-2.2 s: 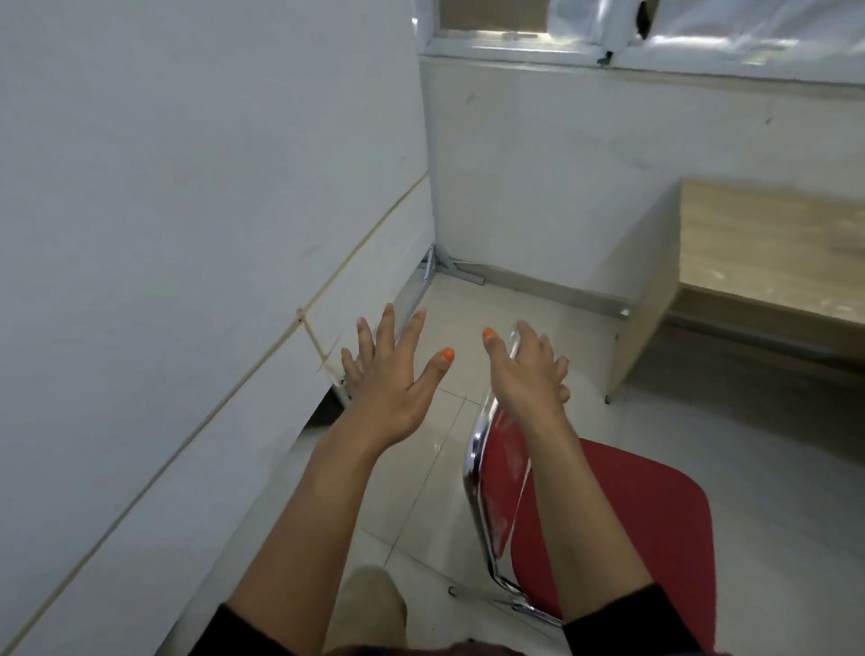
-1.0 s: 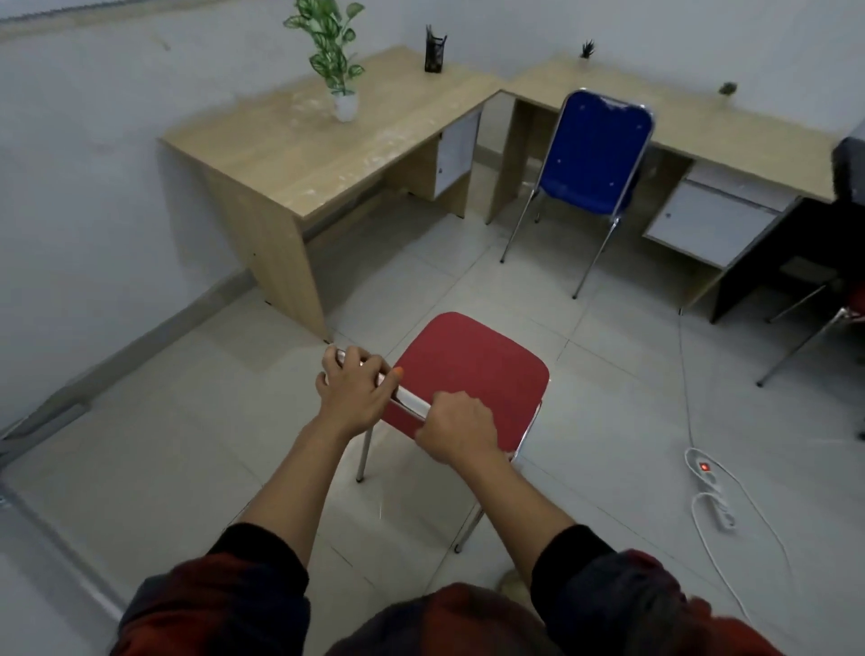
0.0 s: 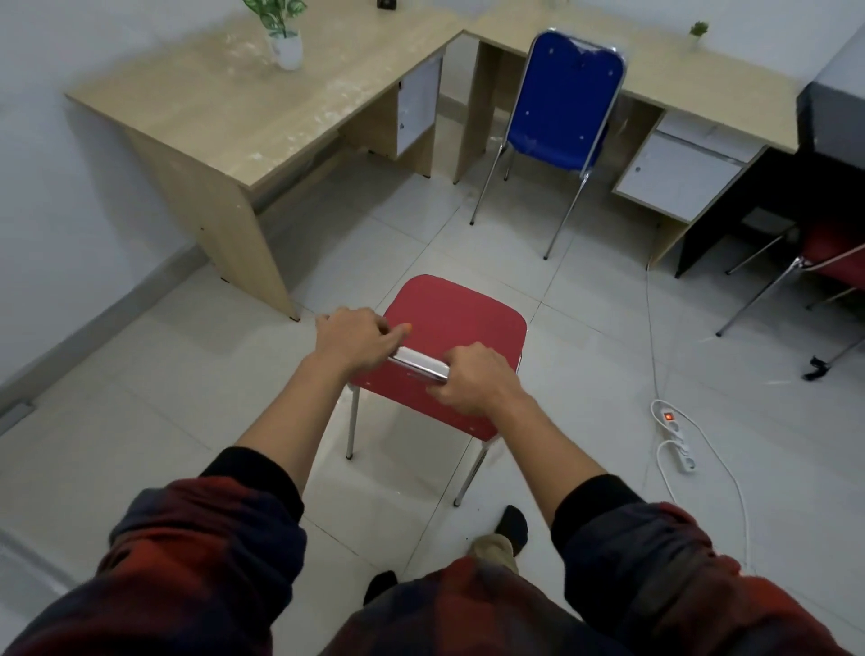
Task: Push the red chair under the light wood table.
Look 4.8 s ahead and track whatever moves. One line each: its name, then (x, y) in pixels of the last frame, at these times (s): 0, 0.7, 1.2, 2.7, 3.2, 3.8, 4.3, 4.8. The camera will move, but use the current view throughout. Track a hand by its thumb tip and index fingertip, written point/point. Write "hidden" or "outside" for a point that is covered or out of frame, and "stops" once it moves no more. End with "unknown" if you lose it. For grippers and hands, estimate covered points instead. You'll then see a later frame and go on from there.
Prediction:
red chair: (439, 354) (469, 345) (465, 353) (529, 298) (565, 273) (605, 271) (603, 253) (596, 226)
left hand: (409, 323)/(388, 351) (443, 360)/(427, 352) (446, 373)/(432, 360) (527, 316)/(514, 309) (539, 298)/(523, 292) (640, 280)/(581, 300) (640, 249)/(583, 282) (600, 223)/(556, 249)
right hand: (432, 383)/(440, 376) (486, 377)/(489, 374) (479, 385)/(491, 383) (567, 317)/(575, 316) (580, 297)/(588, 293) (630, 289)/(650, 290) (636, 244)/(645, 263) (598, 219)/(616, 244)

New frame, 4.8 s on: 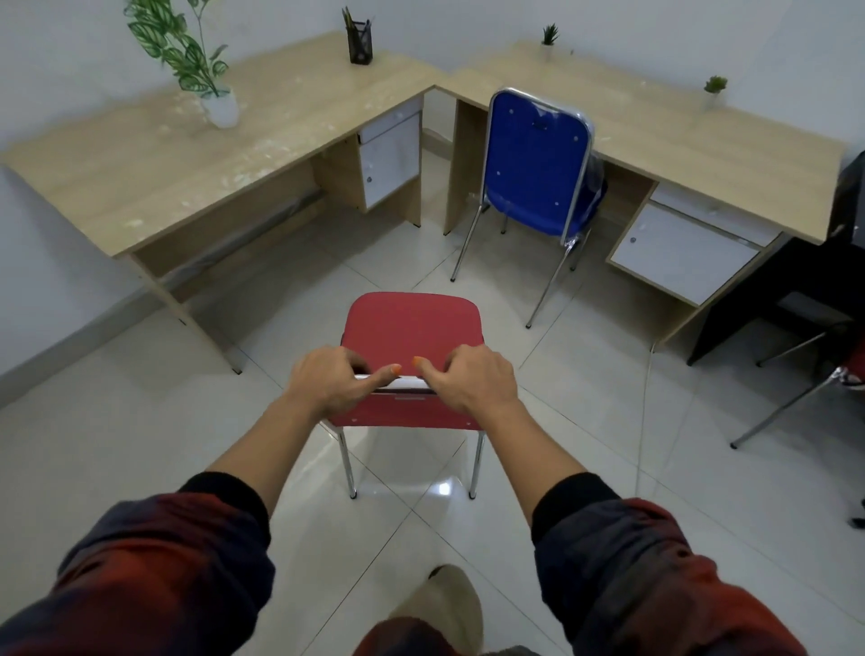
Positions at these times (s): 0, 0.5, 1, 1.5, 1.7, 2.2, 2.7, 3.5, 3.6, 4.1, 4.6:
red chair: (409, 365) (439, 306) (462, 285) (519, 280) (544, 287) (533, 279) (492, 266) (413, 231) (397, 223) (361, 205) (416, 186)
left hand: (399, 369)/(374, 382) (452, 307)/(415, 336) (457, 274)/(427, 309) (502, 269)/(478, 312) (544, 277)/(529, 323) (524, 274)/(519, 312) (452, 269)/(455, 303) (366, 245)/(367, 269) (352, 238)/(355, 261) (320, 217)/(325, 230) (411, 192)/(419, 208)
right hand: (417, 355)/(455, 383) (473, 300)/(500, 324) (479, 272)/(507, 293) (526, 275)/(554, 283) (567, 279)/(576, 285) (550, 264)/(571, 270) (495, 255)/(523, 261) (416, 219)/(441, 231) (402, 213)/(427, 224) (366, 194)/(388, 209) (436, 174)/(458, 169)

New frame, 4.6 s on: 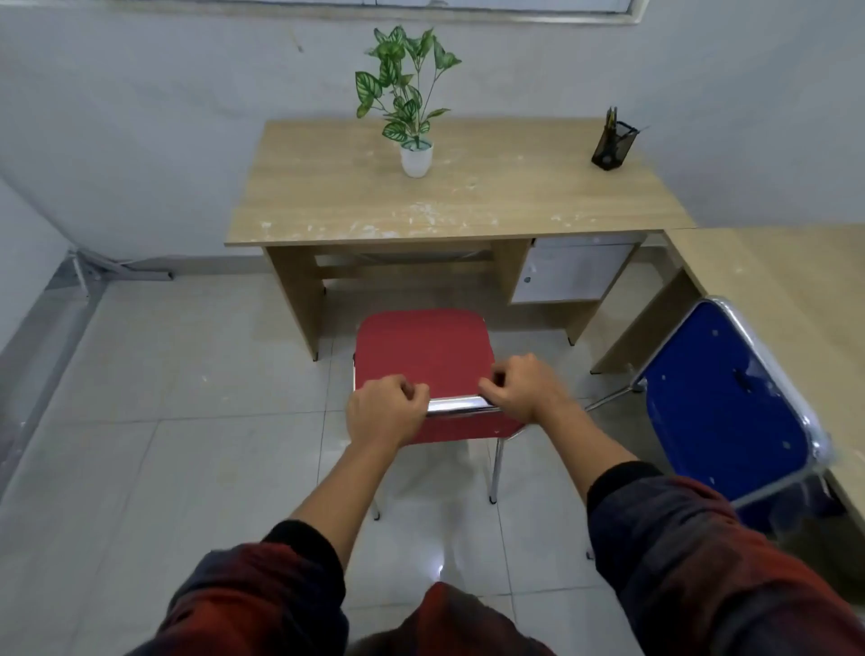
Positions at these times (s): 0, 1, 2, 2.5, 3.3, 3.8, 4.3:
red chair: (432, 383) (423, 326) (403, 268) (428, 252) (415, 232) (401, 229) (410, 236)
left hand: (418, 387)/(407, 413) (372, 321)/(368, 342) (376, 259)/(371, 277) (392, 246)/(388, 263) (386, 220)/(380, 237) (371, 219)/(368, 231) (379, 218)/(377, 233)
right hand: (481, 380)/(508, 396) (436, 322)/(457, 340) (427, 261)/(443, 273) (440, 242)/(458, 254) (431, 221)/(446, 234) (420, 219)/(432, 228) (438, 217)/(444, 235)

